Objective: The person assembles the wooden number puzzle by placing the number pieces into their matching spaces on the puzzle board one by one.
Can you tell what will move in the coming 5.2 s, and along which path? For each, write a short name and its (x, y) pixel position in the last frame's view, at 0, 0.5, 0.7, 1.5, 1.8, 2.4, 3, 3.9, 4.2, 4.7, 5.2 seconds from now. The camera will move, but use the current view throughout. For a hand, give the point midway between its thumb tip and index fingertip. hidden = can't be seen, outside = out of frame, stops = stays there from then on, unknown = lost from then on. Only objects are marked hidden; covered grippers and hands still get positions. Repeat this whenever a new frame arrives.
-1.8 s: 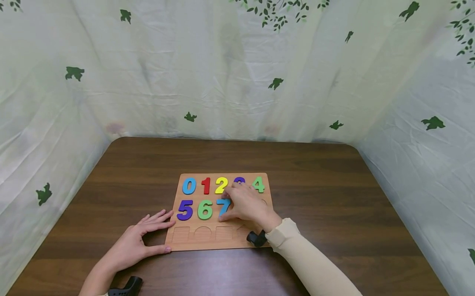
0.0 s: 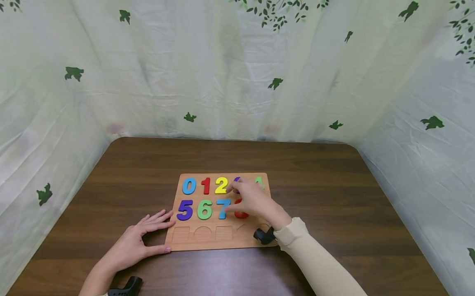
yellow number 9 puzzle piece: (288, 229) (288, 229) (288, 229) (288, 229) (288, 231) (290, 229) (293, 226) (293, 222) (293, 223) (293, 223) (290, 217)
right hand: (219, 202) (244, 199) (251, 203) (274, 229) (275, 234) (279, 231) (283, 227) (285, 222) (284, 224) (283, 224) (280, 219)

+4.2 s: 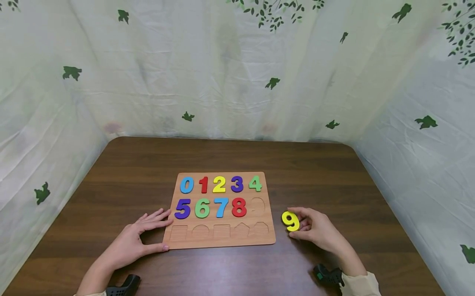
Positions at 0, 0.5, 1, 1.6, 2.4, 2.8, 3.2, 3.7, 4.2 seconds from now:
yellow number 9 puzzle piece: (290, 221) (290, 221) (287, 216) (271, 210) (258, 206) stops
right hand: (281, 223) (280, 222) (277, 218) (261, 212) (249, 209) stops

